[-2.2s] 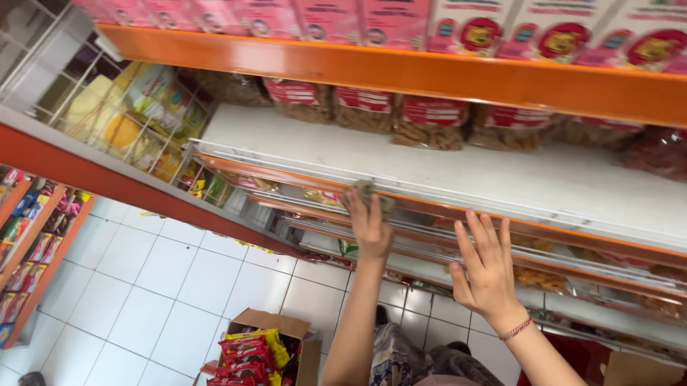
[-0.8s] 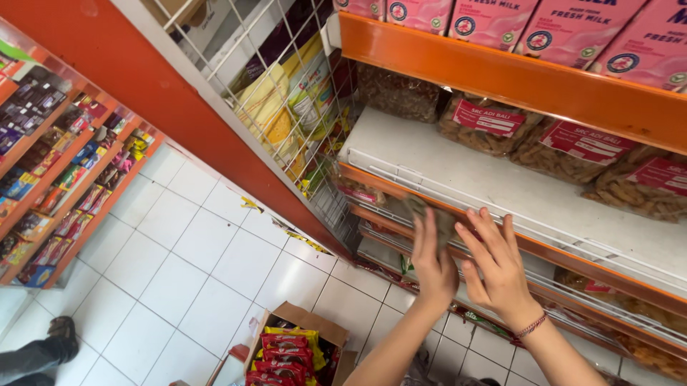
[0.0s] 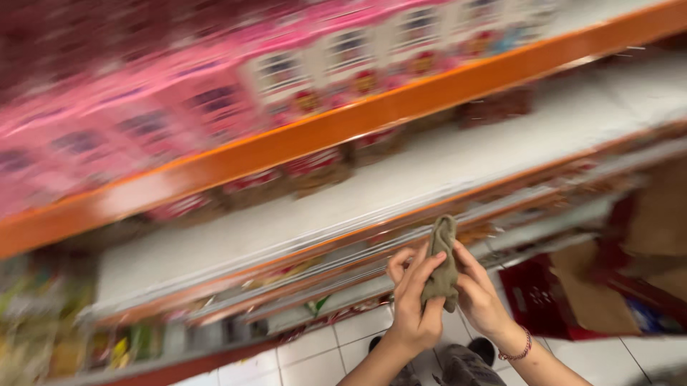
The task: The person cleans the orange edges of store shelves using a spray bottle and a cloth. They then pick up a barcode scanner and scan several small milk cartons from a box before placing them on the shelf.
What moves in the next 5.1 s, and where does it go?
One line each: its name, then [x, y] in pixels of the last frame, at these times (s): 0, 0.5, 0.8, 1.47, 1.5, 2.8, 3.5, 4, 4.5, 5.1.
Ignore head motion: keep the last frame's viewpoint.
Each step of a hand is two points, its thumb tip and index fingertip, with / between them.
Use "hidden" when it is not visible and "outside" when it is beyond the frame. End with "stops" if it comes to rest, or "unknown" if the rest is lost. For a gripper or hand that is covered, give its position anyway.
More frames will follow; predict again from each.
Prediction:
olive green cloth: [441, 263] outside outside outside outside hidden hidden hidden hidden hidden
left hand: [441, 289]/[442, 254] outside outside outside outside outside outside outside outside outside
right hand: [455, 275]/[445, 239] outside/[680, 260] outside outside outside outside outside outside outside outside

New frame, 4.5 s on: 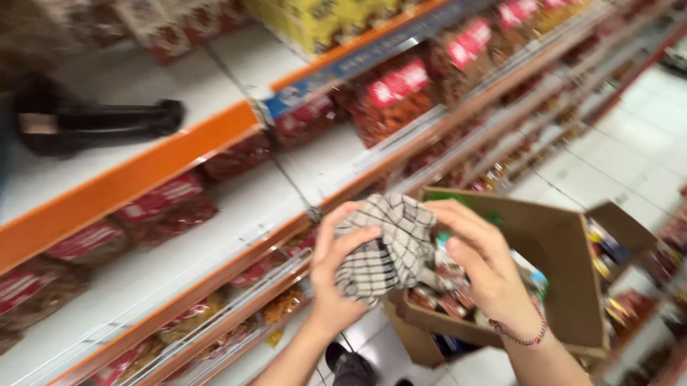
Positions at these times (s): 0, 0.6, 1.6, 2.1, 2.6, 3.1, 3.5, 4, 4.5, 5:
checkered cloth: [384, 247] outside outside outside outside outside outside hidden outside hidden
left hand: [397, 272]/[375, 228] outside outside outside outside outside outside unknown
right hand: [450, 240]/[423, 213] [228, 1]/outside outside outside outside outside outside outside outside outside

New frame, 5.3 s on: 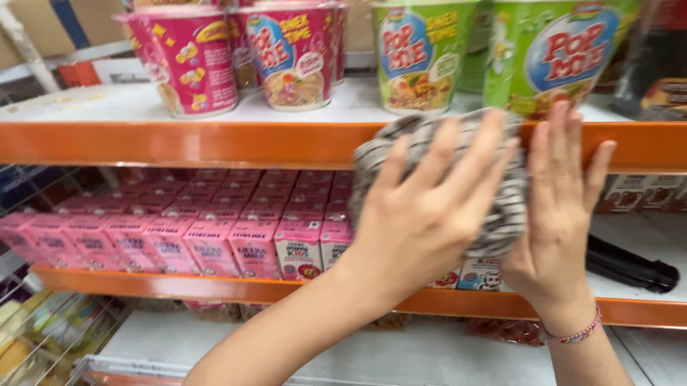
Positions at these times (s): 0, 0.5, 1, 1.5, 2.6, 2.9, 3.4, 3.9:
checkered cloth: [445, 182] [185, 191] [147, 187] outside outside [21, 304] [130, 315] [168, 326]
left hand: [475, 188]/[497, 136] [242, 207]/[201, 147] [166, 198]/[151, 149] [6, 190]/outside outside [48, 324]/outside [140, 312]/[132, 307] [167, 341]/[176, 327]
right hand: [520, 194]/[548, 123] [315, 217]/[345, 145] [180, 201]/[214, 141] [118, 194]/[144, 138] [118, 212]/[144, 161] [178, 324]/[183, 283] [246, 329]/[246, 295] [246, 314]/[241, 297]

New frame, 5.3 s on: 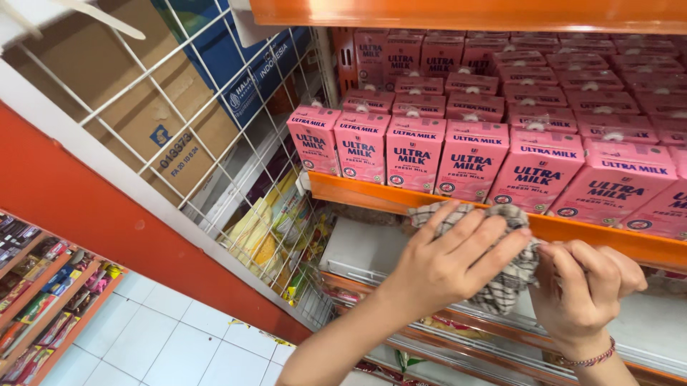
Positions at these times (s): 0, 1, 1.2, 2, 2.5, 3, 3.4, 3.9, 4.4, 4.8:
checkered cloth: [483, 252] [616, 279] outside outside outside outside outside outside outside outside
left hand: [500, 249]/[525, 228] [634, 276]/[668, 250] outside outside unknown
right hand: [547, 247]/[550, 242] [685, 301]/outside outside outside unknown

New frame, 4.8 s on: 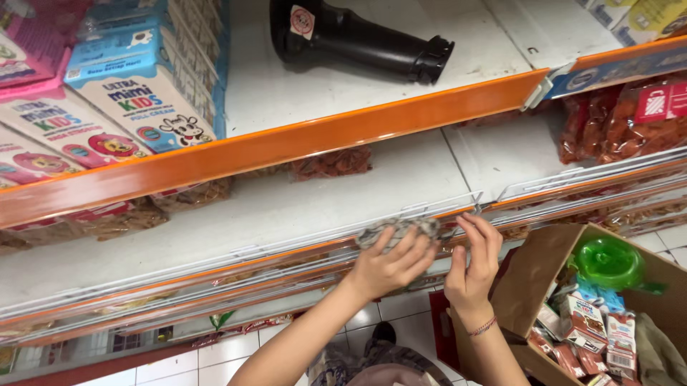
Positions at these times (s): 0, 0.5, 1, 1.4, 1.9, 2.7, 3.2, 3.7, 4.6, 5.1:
checkered cloth: [399, 238] [338, 242] [330, 247] [220, 269] [98, 302] outside outside outside [18, 334] [130, 300]
left hand: [432, 256]/[434, 244] [372, 260]/[380, 246] [369, 260]/[365, 252] [258, 272]/[256, 272] [146, 297]/[134, 303] outside outside [6, 336]/outside [69, 323]/[65, 314] [174, 294]/[174, 283]
right hand: [458, 241]/[460, 218] [417, 249]/[415, 223] [372, 259]/[368, 235] [271, 283]/[259, 264] [133, 321]/[116, 308] [24, 337]/outside [64, 323]/[32, 316] [51, 321]/[17, 321] [99, 320]/[74, 314] [232, 286]/[220, 279]

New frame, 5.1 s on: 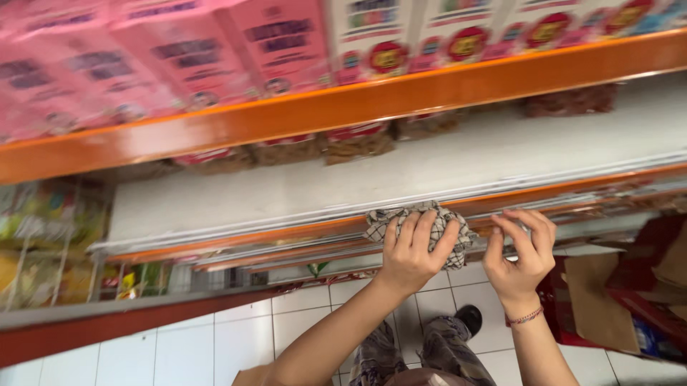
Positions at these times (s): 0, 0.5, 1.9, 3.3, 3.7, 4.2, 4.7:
checkered cloth: [421, 233] [635, 192] outside outside outside stops
left hand: [444, 231]/[455, 218] [580, 205]/[591, 194] outside outside outside outside outside
right hand: [499, 226]/[496, 217] [612, 230]/[615, 220] outside outside outside outside outside

